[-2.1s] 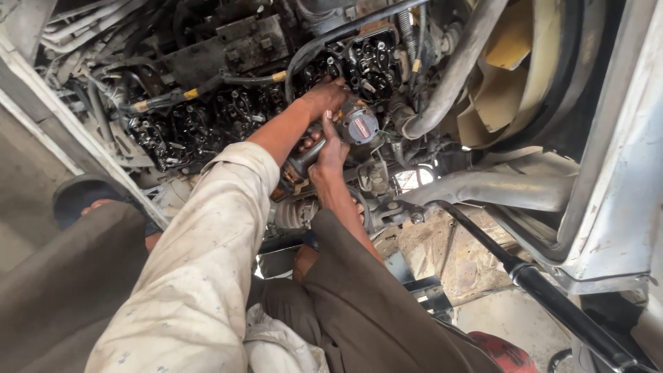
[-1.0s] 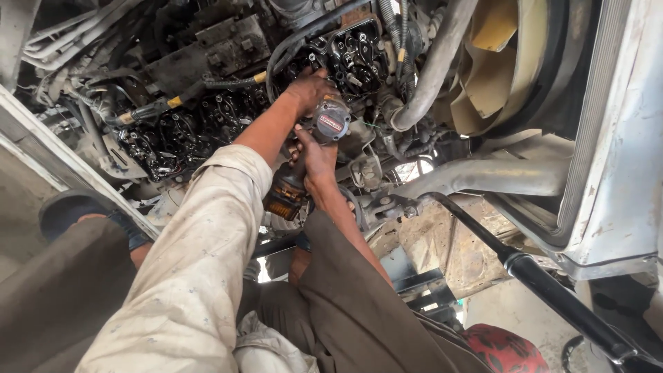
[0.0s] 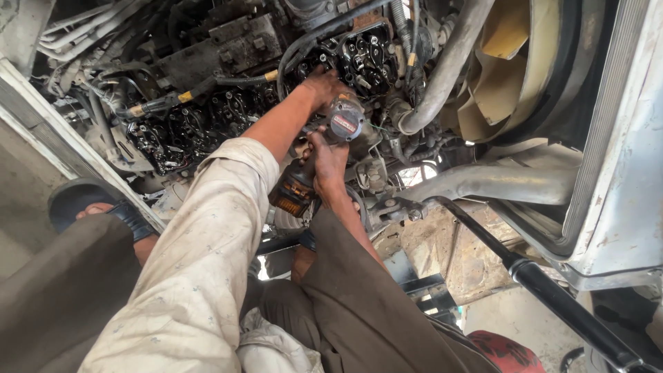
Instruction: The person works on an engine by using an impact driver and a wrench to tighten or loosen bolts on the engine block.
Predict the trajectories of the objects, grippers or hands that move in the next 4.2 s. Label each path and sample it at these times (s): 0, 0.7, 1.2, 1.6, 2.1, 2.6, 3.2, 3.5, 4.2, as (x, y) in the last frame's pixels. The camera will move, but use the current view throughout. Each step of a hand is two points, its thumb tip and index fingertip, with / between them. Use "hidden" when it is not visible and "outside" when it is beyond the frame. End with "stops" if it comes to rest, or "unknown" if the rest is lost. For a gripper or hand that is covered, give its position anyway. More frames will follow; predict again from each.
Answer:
orange and gray cordless impact driver: (328, 140) (277, 149) (233, 170) (236, 172) (251, 158) (264, 156) (258, 156) (259, 155) (267, 155)
left hand: (319, 115)/(356, 96) (319, 102)/(312, 95) (266, 113)/(268, 108) (268, 120)/(268, 117) (274, 108)/(278, 111) (273, 125)/(273, 106) (275, 120)/(274, 104) (274, 119)/(274, 106) (276, 122)/(279, 108)
right hand: (310, 135)/(315, 130) (254, 168)/(265, 156) (218, 196)/(240, 159) (219, 189)/(235, 160) (234, 170)/(245, 152) (244, 164)/(248, 159) (243, 164)/(247, 159) (243, 163)/(249, 155) (241, 149)/(248, 156)

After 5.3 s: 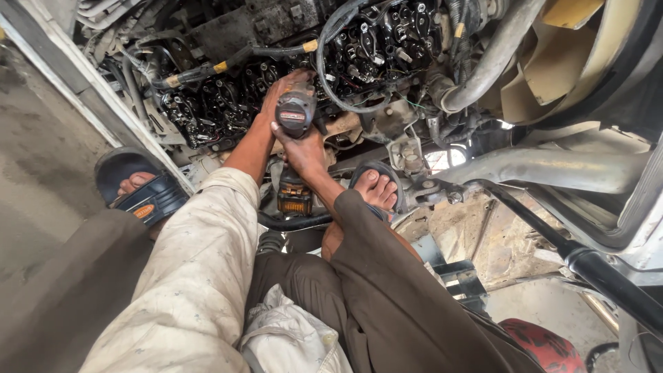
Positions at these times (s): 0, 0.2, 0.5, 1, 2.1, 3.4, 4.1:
orange and gray cordless impact driver: (295, 133) (295, 133) (292, 132) (282, 136) (306, 132) (310, 131) (301, 134)
left hand: (307, 90)/(309, 74) (312, 91)/(311, 74) (313, 90)/(314, 78) (313, 93)/(314, 81) (315, 93)/(318, 88) (334, 93)/(339, 92) (320, 98)/(326, 96)
right hand: (273, 130)/(286, 134) (271, 129)/(285, 133) (271, 129)/(287, 128) (265, 144)/(290, 127) (292, 137)/(294, 137) (294, 135)/(295, 137) (288, 139)/(291, 137)

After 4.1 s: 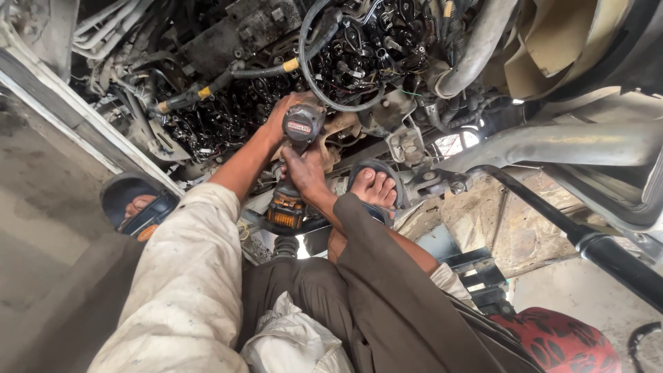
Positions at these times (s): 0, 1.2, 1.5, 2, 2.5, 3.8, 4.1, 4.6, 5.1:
orange and gray cordless impact driver: (297, 143) (302, 135) (310, 135) (312, 141) (316, 137) (328, 135) (328, 139) (328, 141) (318, 148)
left hand: (314, 105)/(320, 101) (316, 100)/(321, 94) (314, 103)/(322, 88) (318, 101)/(334, 83) (326, 91)/(333, 87) (329, 150)/(313, 122) (328, 155)/(311, 123) (329, 157)/(312, 123) (315, 115)/(321, 101)
right hand: (283, 150)/(287, 148) (283, 131)/(287, 128) (289, 128)/(297, 138) (293, 141)/(300, 149) (290, 128)/(298, 130) (308, 151)/(312, 149) (306, 150)/(309, 148) (302, 149)/(306, 147) (293, 150)/(300, 142)

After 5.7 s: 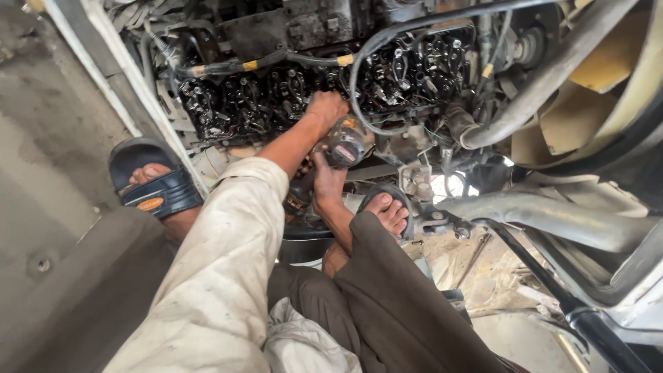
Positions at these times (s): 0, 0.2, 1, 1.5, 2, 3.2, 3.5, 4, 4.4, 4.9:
orange and gray cordless impact driver: (338, 151) (331, 157) (322, 158) (292, 163) (272, 174) (294, 137) (289, 137) (287, 138) (286, 139) (282, 142)
left hand: (332, 119)/(337, 111) (336, 115)/(335, 110) (349, 119)/(335, 111) (314, 111)/(313, 87) (259, 118)/(255, 105) (286, 115)/(286, 100) (287, 112)/(291, 101) (293, 118)/(288, 103) (294, 125)/(287, 104) (282, 112)/(277, 97)
right hand: (311, 154)/(316, 151) (311, 156)/(315, 154) (304, 165)/(310, 162) (277, 190)/(292, 164) (276, 196)/(283, 158) (300, 153)/(302, 137) (295, 153)/(300, 139) (291, 158)/(297, 145) (295, 156)/(300, 143) (296, 151)/(294, 136)

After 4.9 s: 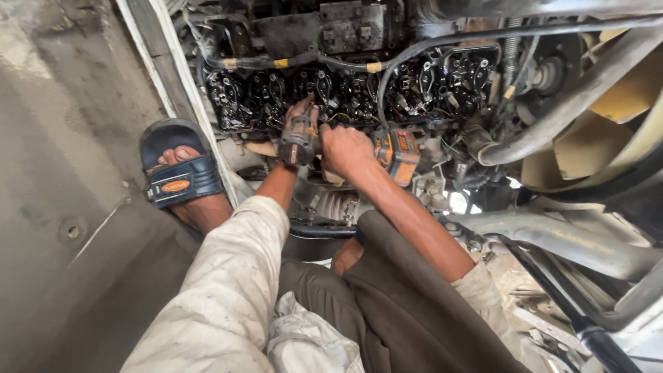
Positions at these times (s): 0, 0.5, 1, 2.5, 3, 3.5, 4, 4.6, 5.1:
orange and gray cordless impact driver: (315, 143) (314, 157) (336, 179) (347, 146) (344, 152) (343, 151) (348, 160) (343, 164) (330, 181)
left hand: (317, 114)/(314, 99) (313, 117)/(311, 104) (328, 131)/(326, 119) (330, 117)/(331, 112) (325, 123)/(326, 121) (331, 130)/(330, 119) (333, 122)/(328, 120) (333, 132)/(330, 118) (323, 137)/(316, 120)
right hand: (331, 153)/(330, 138) (333, 165)/(332, 150) (356, 188)/(353, 169) (357, 164)/(363, 151) (357, 159)/(358, 150) (355, 161)/(360, 151) (361, 166)/(363, 155) (358, 169)/(356, 152) (349, 191)/(348, 173)

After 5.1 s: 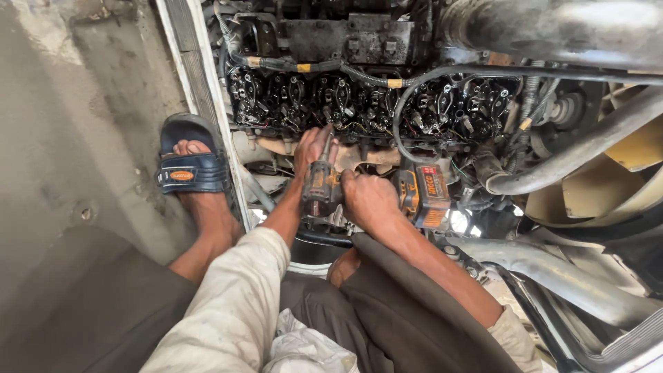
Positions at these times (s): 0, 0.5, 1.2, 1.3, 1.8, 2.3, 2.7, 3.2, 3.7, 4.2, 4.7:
orange and gray cordless impact driver: (336, 186) (300, 167) (292, 166) (292, 164) (297, 158) (296, 164) (296, 166) stops
left hand: (333, 140)/(328, 123) (299, 128)/(294, 120) (298, 128)/(293, 126) (298, 129)/(292, 129) (263, 136)/(285, 126) (285, 138)/(293, 133) (301, 135)/(296, 128) (300, 136)/(299, 129) (298, 132)/(296, 128) (300, 133)/(297, 130) (301, 131)/(301, 132)
right hand: (354, 200)/(355, 181) (313, 184)/(317, 163) (303, 183)/(308, 161) (303, 184)/(307, 160) (304, 179)/(311, 162) (304, 182)/(307, 162) (307, 183)/(308, 168) (305, 185)/(311, 167) (301, 188)/(308, 172) (307, 189)/(311, 174) (307, 187)/(309, 170)

